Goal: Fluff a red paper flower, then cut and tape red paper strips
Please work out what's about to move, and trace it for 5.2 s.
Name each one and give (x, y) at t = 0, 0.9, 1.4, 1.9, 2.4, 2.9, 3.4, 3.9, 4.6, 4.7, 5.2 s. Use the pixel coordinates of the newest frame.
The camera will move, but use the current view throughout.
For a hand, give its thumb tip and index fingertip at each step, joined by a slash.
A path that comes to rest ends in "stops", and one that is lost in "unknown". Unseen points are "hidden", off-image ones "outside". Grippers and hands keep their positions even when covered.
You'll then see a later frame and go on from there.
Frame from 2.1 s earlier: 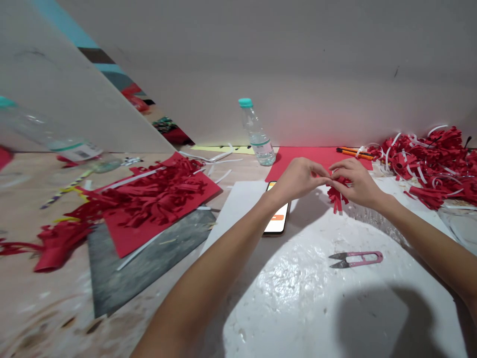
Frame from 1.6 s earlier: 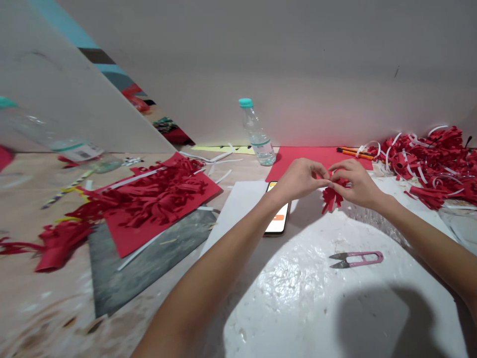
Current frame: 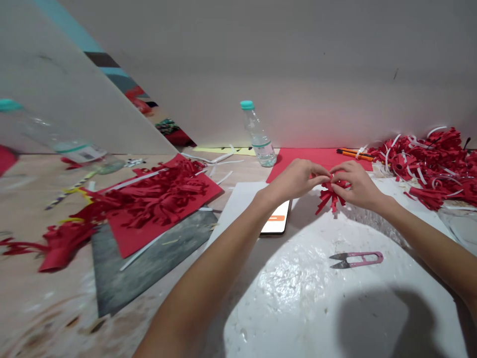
left hand: (328, 178)/(332, 182) (326, 187)/(324, 188) (323, 181)/(331, 183) (324, 182)/(328, 188) (321, 185)/(327, 189) (326, 191)/(325, 193) (327, 180)/(327, 188) (325, 185)/(325, 187) (330, 181)/(339, 173) (334, 184)/(341, 174) (332, 180)/(335, 183)
right hand: (330, 184)/(329, 188) (325, 189)/(324, 190) (331, 187)/(328, 190) (330, 187)/(329, 190) (331, 188)/(329, 191) (325, 190)/(328, 192) (332, 187)/(329, 190) (327, 188)/(327, 190) (334, 184)/(330, 183) (332, 186)/(330, 186) (333, 181)/(330, 167)

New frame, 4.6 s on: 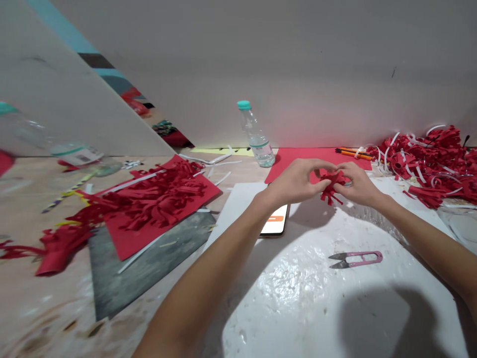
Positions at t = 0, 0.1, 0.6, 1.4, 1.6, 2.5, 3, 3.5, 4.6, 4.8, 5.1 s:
small fringed red paper flower: (330, 185) (330, 186) (326, 185) (333, 190) (332, 187) (330, 188) (331, 189) (330, 185) (340, 207) stops
left hand: (328, 181)/(338, 172) (332, 183)/(339, 174) (330, 179)/(334, 182) (330, 175)/(330, 176) (329, 177)/(333, 176) (329, 179)/(329, 182) (331, 178)/(328, 182) (332, 178)/(332, 181) (338, 200)/(337, 200) stops
right hand: (333, 184)/(329, 183) (331, 186)/(328, 186) (331, 181)/(329, 167) (331, 180)/(327, 185) (332, 181)/(327, 185) (331, 185)/(326, 188) (331, 185)/(325, 188) (332, 184)/(325, 184) (340, 196)/(336, 204) (339, 196)/(337, 204) (336, 201)/(336, 204)

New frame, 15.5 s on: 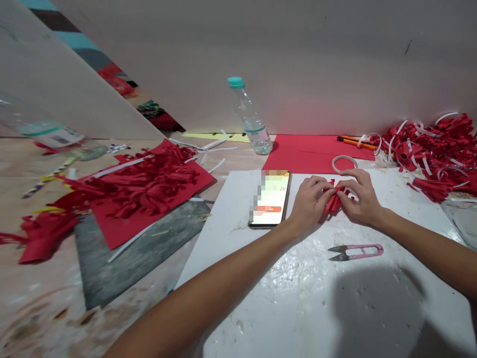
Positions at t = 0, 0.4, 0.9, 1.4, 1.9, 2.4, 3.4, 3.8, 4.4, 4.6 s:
small fringed red paper flower: (335, 200) (335, 200) (334, 197) (335, 194) (334, 193) (332, 190) (333, 190) (336, 190) stops
left hand: (331, 190)/(335, 192) (331, 190)/(336, 192) (332, 187)/(333, 192) (331, 188)/(333, 192) (331, 189)/(333, 193) (328, 183)/(330, 186) (334, 192)/(333, 192) (339, 195)/(344, 193) stops
right hand: (339, 193)/(338, 190) (341, 191)/(338, 191) (337, 206)/(331, 198) (335, 202)/(332, 202) (334, 202)/(330, 200) (340, 189)/(338, 190) (337, 197)/(335, 201) (342, 201)/(337, 204) (343, 200)/(340, 203) (342, 199)/(342, 202)

